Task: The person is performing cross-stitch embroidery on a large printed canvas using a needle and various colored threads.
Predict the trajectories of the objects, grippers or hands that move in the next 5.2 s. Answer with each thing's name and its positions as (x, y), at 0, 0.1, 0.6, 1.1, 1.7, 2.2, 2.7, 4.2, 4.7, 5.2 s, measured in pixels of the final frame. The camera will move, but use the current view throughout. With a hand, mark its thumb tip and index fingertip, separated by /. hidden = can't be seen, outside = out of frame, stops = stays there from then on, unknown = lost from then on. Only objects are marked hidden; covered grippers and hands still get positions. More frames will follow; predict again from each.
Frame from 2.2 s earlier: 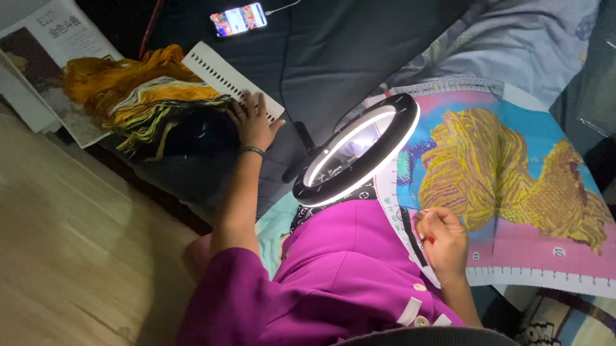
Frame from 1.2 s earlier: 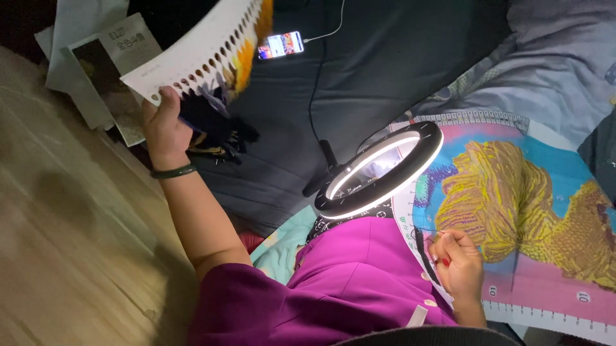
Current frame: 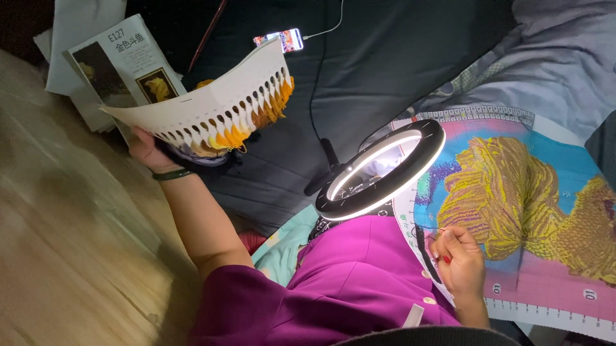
white thread organizer card with floss: (217, 117) (216, 115) (194, 89) (195, 71) (246, 98) (246, 96) (246, 96) (236, 78) (235, 61) (236, 48)
needle with black thread: (433, 229) (432, 229) (433, 229) (433, 229) (435, 225) (436, 224) (436, 224) (439, 225) (447, 233) (444, 249)
left hand: (136, 128)/(142, 88) (138, 128)/(143, 91) (129, 114)/(122, 102) (134, 87)/(128, 109) (308, 147)/(297, 125) (287, 139)/(290, 140) (273, 100)/(275, 93) (254, 94)/(258, 92) (130, 52)/(145, 70) (129, 41)/(144, 49)
right hand: (447, 232)/(441, 234) (447, 233)/(442, 234) (448, 233)/(442, 235) (448, 233)/(442, 234) (452, 233)/(448, 233) (454, 233)/(450, 232) (452, 233)/(447, 233) (452, 231)/(448, 231) (456, 231)/(456, 227) (460, 234)/(468, 218)

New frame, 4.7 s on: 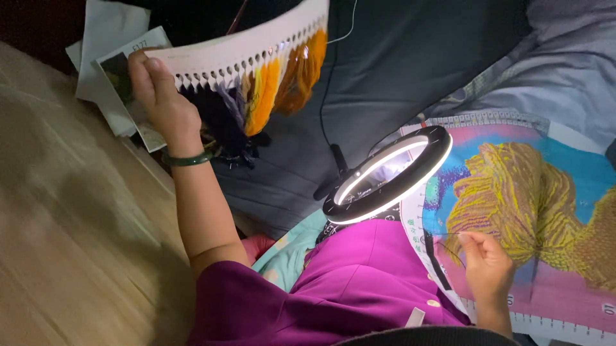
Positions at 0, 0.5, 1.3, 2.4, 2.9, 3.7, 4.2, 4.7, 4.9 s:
white thread organizer card with floss: (245, 69) (247, 56) (305, 126) (320, 121) (308, 130) (310, 132) stops
needle with black thread: (452, 238) (450, 255) stops
left hand: (150, 61)/(163, 77) (149, 51)/(163, 58) (174, 60)/(194, 69) (257, 98)/(275, 82) (268, 110)/(287, 99) (291, 97)/(262, 91) (333, 127)/(324, 113) (354, 156)/(341, 154) (360, 153)/(348, 138)
right hand: (464, 237)/(464, 233) (468, 241)/(476, 224) (419, 100)/(414, 105) (396, 110)/(392, 115) (340, 166)/(336, 121) (351, 146)/(356, 139) (320, 138)/(323, 117) (323, 146)/(330, 114) (321, 144)/(327, 109)

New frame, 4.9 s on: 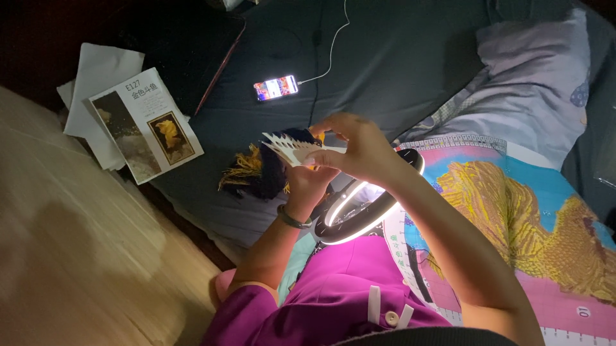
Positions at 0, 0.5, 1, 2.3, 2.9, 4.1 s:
white thread organizer card with floss: (292, 154) (292, 144) (298, 145) (319, 129) (320, 149) (317, 150)
left hand: (342, 169)/(330, 156) (329, 181)/(317, 163) (346, 179)/(343, 159) (267, 138)/(255, 126) (325, 127)/(317, 122) (300, 136)/(285, 103)
right hand: (306, 159)/(309, 129) (317, 138)/(318, 124) (325, 118)/(324, 114) (358, 73)/(342, 82) (336, 104)/(321, 110) (325, 108)/(311, 105)

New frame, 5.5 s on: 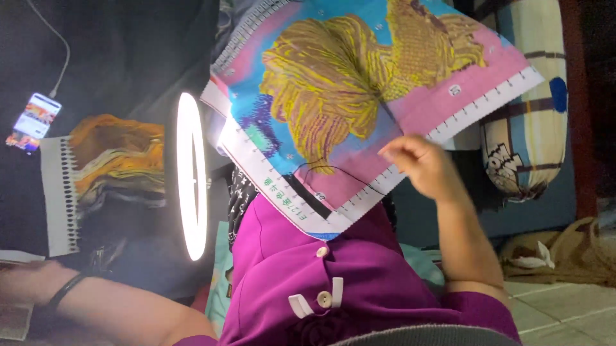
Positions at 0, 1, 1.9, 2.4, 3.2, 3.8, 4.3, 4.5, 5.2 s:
needle with black thread: (332, 171) (316, 172) (311, 169) (317, 167) (297, 165) (294, 161) (297, 166) (301, 165) (306, 158)
left hand: (255, 185)/(249, 174) (299, 178)/(291, 177) (303, 167)/(310, 143) (292, 172)/(304, 157) (292, 165)/(297, 166) (258, 150)/(290, 154) (266, 152)/(305, 162) (289, 159)/(308, 161) (297, 166)/(299, 165)
right hand: (388, 152)/(384, 151) (328, 184)/(328, 169) (320, 174)/(318, 138) (329, 165)/(326, 166) (301, 163)/(300, 163) (304, 161)/(302, 151) (306, 163)/(301, 162) (310, 159)/(309, 160) (317, 153)/(314, 149)

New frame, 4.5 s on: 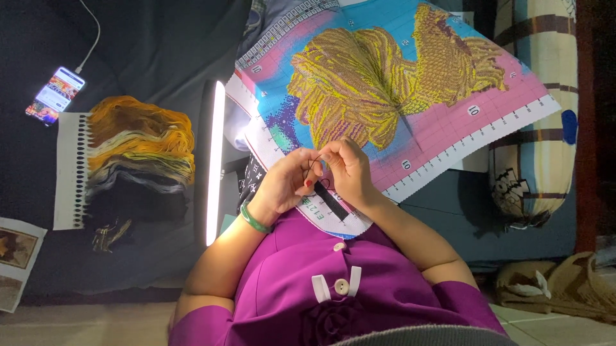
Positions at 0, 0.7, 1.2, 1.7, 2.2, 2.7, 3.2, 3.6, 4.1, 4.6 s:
left hand: (305, 149)/(323, 155) (312, 158)/(313, 157) (314, 155)/(315, 152) (282, 138)/(319, 143) (294, 149)/(318, 139) (312, 155)/(311, 161) (309, 155)/(316, 160) (321, 161)/(320, 163) (318, 161)/(319, 161) (310, 157)/(310, 155)

